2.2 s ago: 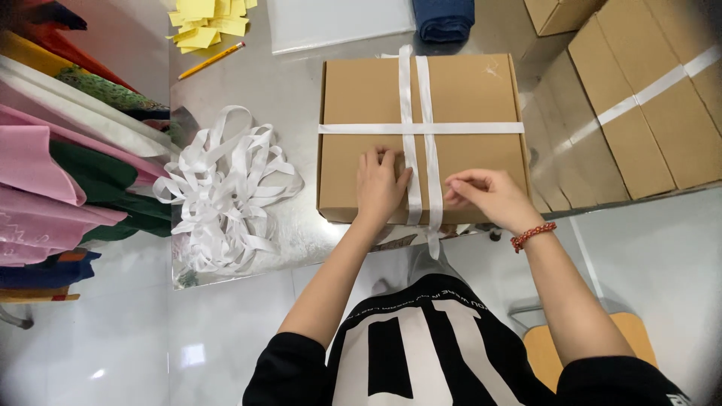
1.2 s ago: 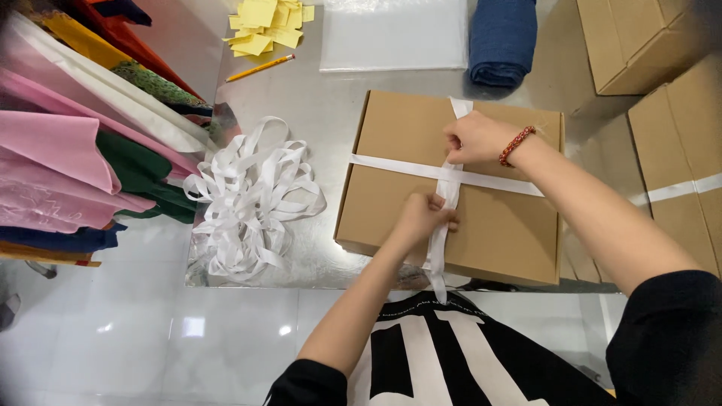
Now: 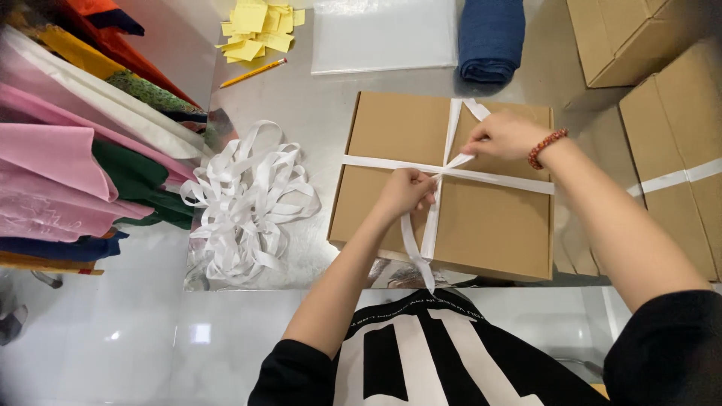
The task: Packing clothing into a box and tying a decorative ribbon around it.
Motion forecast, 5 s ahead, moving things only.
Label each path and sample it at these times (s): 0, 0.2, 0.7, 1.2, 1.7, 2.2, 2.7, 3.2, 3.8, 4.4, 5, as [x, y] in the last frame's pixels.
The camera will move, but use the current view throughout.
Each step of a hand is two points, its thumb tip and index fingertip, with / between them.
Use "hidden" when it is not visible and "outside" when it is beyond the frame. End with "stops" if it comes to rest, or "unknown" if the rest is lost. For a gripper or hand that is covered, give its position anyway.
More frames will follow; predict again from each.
flat brown cardboard box: [444, 183] [444, 183] [438, 219] [432, 221] [421, 221] [397, 203] [404, 194] [411, 180] stops
single white ribbon: [441, 171] [444, 184] [431, 213] [428, 210] [422, 214] [399, 211] [412, 198] [415, 190] [409, 186] [415, 187] [420, 182]
left hand: [434, 183]/[433, 189] [424, 194]/[422, 200] [407, 210]/[407, 216] [415, 187]/[411, 200] [427, 187]/[417, 204] [402, 190]/[404, 198] [419, 178]/[421, 183] [418, 187]/[424, 187] [428, 190]/[435, 180] [421, 183]/[411, 170] [415, 187]/[417, 186]
right hand: [468, 150]/[471, 158] [485, 187]/[484, 198] [489, 259]/[474, 241] [469, 253]/[462, 256] [451, 195]/[453, 219] [417, 205]/[415, 219] [435, 182]/[427, 186] [431, 189]/[421, 189] [426, 191]/[407, 181] [428, 192]/[437, 176] [435, 181]/[438, 170]

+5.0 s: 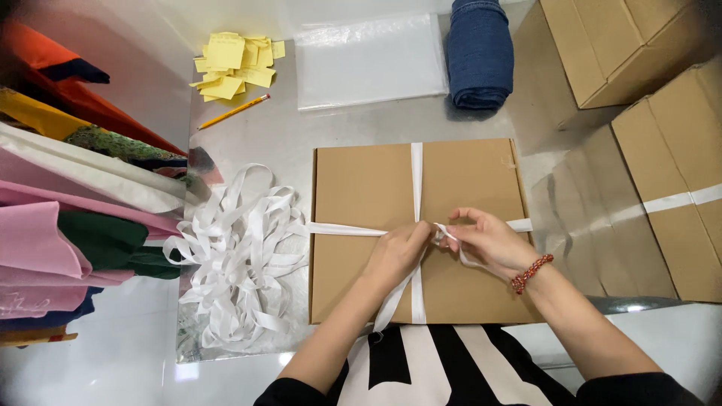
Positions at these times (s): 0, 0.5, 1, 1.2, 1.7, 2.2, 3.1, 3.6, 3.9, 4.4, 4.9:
left hand: [428, 239]/[430, 239] [423, 234]/[424, 228] [365, 225]/[359, 215] [367, 235]/[368, 219] [334, 252]/[329, 238] [405, 284]/[411, 272] [431, 210]/[426, 208] [398, 252]/[392, 250] [412, 197]/[398, 199] [400, 224]/[396, 217] [434, 242]/[435, 215]
right hand: [446, 229]/[447, 216] [440, 227]/[433, 226] [471, 226]/[468, 226] [472, 216]/[469, 217] [491, 235]/[484, 228] [431, 263]/[423, 260] [458, 262]/[460, 253] [468, 190]/[467, 182] [464, 208]/[471, 189] [447, 237]/[448, 233] [449, 216]/[448, 213]

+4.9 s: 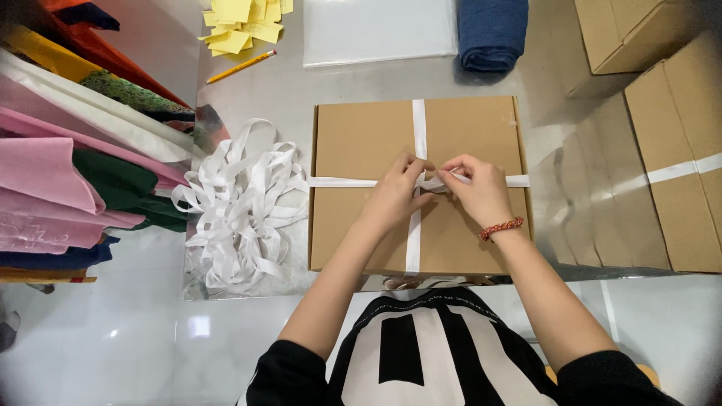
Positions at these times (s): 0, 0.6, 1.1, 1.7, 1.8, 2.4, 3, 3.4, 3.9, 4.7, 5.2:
left hand: [427, 199]/[429, 172] [430, 196]/[431, 182] [420, 178]/[423, 171] [407, 135]/[418, 168] [413, 139]/[430, 161] [400, 186]/[396, 160] [403, 205]/[401, 194] [403, 213]/[405, 208] [405, 200]/[402, 198] [424, 164]/[420, 159] [400, 176]/[390, 160]
right hand: [443, 174]/[443, 172] [464, 153]/[459, 147] [476, 172]/[473, 165] [453, 234]/[449, 229] [440, 241]/[437, 237] [420, 194]/[418, 182] [425, 183]/[428, 182] [424, 180]/[424, 177] [472, 163]/[484, 134] [453, 224]/[446, 217] [453, 195]/[450, 187]

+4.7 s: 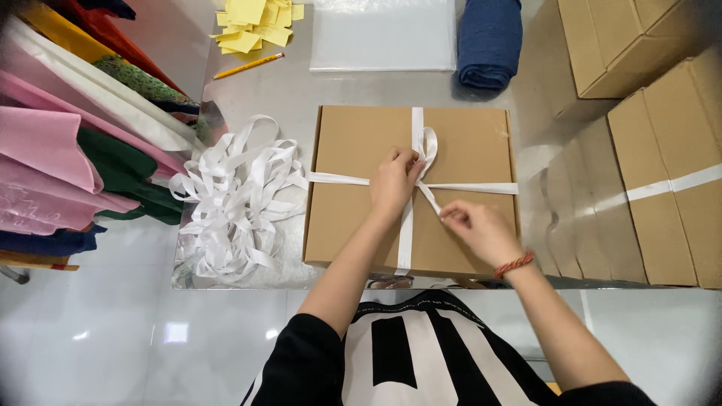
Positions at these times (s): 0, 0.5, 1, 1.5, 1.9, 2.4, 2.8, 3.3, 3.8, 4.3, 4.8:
flat brown cardboard box: [412, 188] [412, 188] [412, 188] [412, 188] [412, 188] [425, 176] [444, 156] [434, 157] stops
single white ribbon: [417, 184] [415, 184] [414, 185] [412, 185] [441, 148] stops
yellow sticky note: hidden hidden hidden hidden hidden hidden [237, 43] [237, 43] [237, 43] [244, 35] [228, 78]
left hand: [422, 165]/[418, 160] [399, 175]/[390, 159] [382, 169]/[386, 163] [402, 204]/[405, 201] [364, 225]/[361, 218] [347, 207]/[341, 193] [362, 184]/[356, 170] [302, 145]/[307, 140] [239, 91]/[248, 89] [215, 41]/[228, 53] [214, 80]/[212, 80]
right hand: [447, 223]/[440, 216] [449, 193]/[446, 187] [421, 197]/[432, 181] [417, 186]/[414, 178] [440, 217]/[443, 201] [480, 213]/[495, 197] [433, 149]/[448, 121] [302, 70]/[296, 72] [254, 50]/[258, 58] [267, 36]/[269, 43] [259, 62]/[254, 54]

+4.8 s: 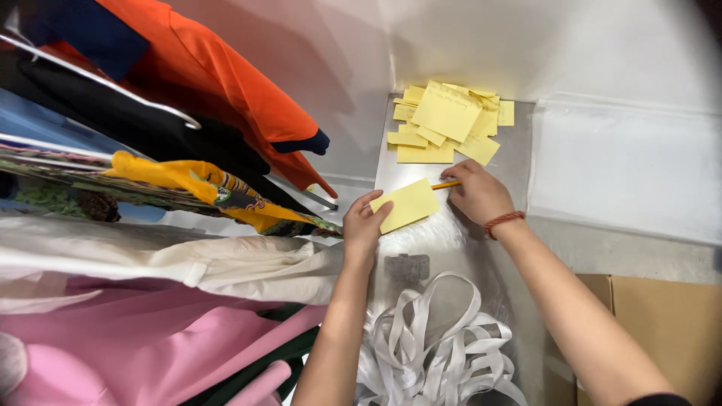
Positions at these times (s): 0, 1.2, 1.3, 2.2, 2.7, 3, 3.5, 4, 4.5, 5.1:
yellow pencil: [447, 184] outside outside outside outside outside outside outside outside outside
yellow sticky note: [405, 205] outside outside outside outside outside outside outside outside outside
left hand: [388, 206]/[376, 195] outside outside outside outside outside outside outside outside outside
right hand: [454, 194]/[445, 177] outside outside outside outside outside outside outside outside outside

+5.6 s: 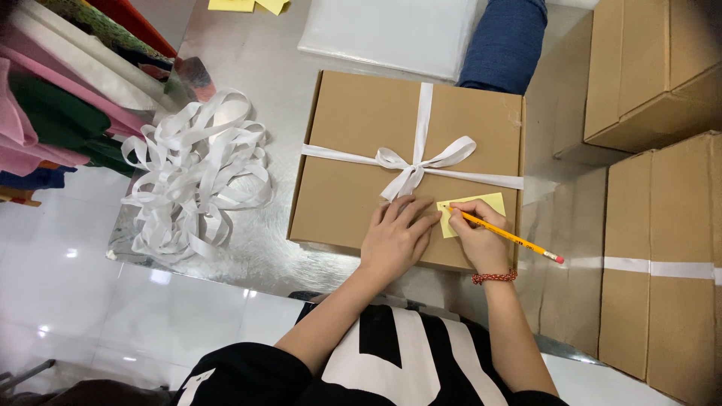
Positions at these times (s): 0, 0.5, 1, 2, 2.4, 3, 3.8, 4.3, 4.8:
yellow pencil: [504, 235] [506, 234] [514, 236] [506, 229] [506, 228] [510, 230] [518, 229] stops
right hand: [456, 212]/[453, 205] [459, 212]/[455, 204] [465, 213]/[461, 205] [457, 208]/[455, 199] [460, 208]/[457, 199] [463, 208]/[459, 198] [468, 208]/[465, 198] stops

